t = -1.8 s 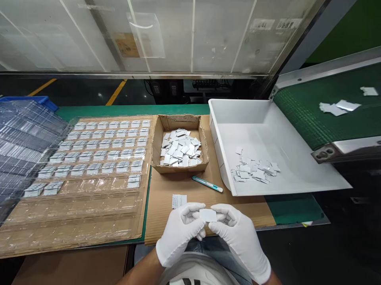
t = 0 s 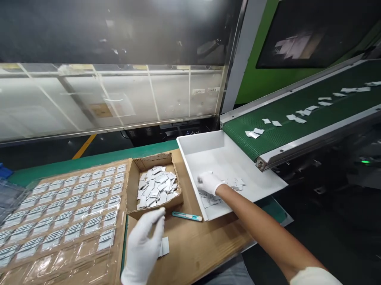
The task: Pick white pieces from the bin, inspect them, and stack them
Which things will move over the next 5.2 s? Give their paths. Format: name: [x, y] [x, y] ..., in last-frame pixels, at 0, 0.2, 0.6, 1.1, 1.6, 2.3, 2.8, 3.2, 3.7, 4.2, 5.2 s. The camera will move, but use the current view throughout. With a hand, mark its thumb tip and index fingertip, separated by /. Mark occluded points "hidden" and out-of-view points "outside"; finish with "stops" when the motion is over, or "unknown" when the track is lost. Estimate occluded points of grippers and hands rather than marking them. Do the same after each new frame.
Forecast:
small white rectangular piece: hidden hidden [182, 210] [166, 241] [171, 245] [175, 245] [174, 248] [170, 240] [160, 181] hidden hidden
left hand: [164, 220]/[165, 211] [174, 242]/[175, 234] [170, 236]/[175, 232] [163, 237]/[163, 257] [166, 240]/[167, 264] [168, 239]/[173, 260] [167, 244]/[172, 264] [170, 238]/[168, 253] [157, 192]/[159, 185] [176, 233]/[180, 227] [178, 237]/[178, 242]

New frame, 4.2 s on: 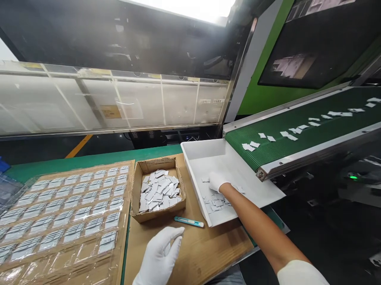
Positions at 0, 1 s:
left hand: [182, 237]/[185, 231] [184, 241]/[184, 246]
right hand: [207, 185]/[208, 180] [188, 227]/[187, 236]

